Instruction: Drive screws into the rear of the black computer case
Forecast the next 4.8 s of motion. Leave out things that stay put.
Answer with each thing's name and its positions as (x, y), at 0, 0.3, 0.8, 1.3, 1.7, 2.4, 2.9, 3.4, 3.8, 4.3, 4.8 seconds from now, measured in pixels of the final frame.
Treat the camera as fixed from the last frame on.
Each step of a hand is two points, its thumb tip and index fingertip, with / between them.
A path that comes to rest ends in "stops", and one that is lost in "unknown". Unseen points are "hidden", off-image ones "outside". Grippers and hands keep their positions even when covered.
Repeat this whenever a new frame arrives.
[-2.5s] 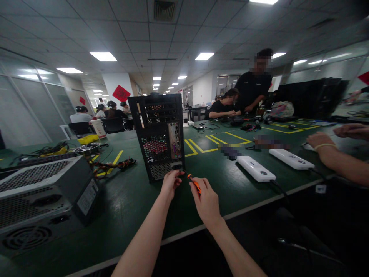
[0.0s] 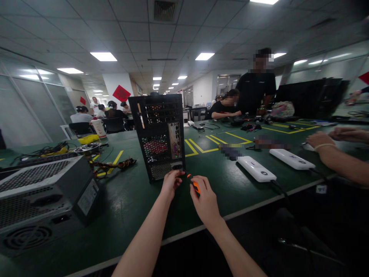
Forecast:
right hand: (194, 186)/(191, 180) (194, 187)/(190, 181) (196, 188)/(189, 186) (196, 188)/(189, 185) (195, 188)/(189, 186) (195, 188)/(189, 184) (196, 188)/(188, 187) (194, 186)/(191, 182) (195, 187)/(191, 179) (195, 187)/(190, 182) (194, 190)/(187, 187)

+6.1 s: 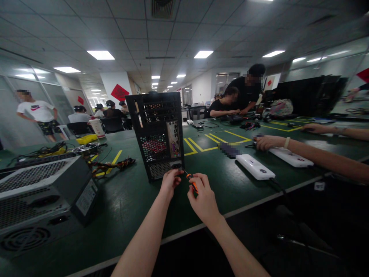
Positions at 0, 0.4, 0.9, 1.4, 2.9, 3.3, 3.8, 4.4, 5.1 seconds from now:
left hand: (179, 169)/(180, 170) (177, 173)/(177, 170) (177, 174)/(178, 171) (176, 174)/(177, 171) (178, 174)/(177, 171) (178, 175)/(177, 171) (187, 172)/(189, 174) (185, 170)/(187, 171) (184, 165)/(187, 169)

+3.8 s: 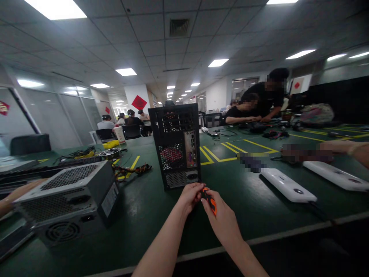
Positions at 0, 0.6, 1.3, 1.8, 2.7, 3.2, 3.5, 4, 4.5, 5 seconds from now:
orange and black screwdriver: (208, 197) (206, 194) (206, 189) (206, 186) (207, 192) (209, 195) (217, 190) (214, 194) stops
left hand: (204, 184)/(206, 186) (201, 181)/(203, 183) (200, 176)/(204, 180) (201, 173)/(203, 179) (144, 187)/(144, 188) (120, 196)/(119, 194) (145, 193)/(144, 188) (166, 181)/(166, 178) (166, 183)/(165, 180) (164, 183)/(164, 179)

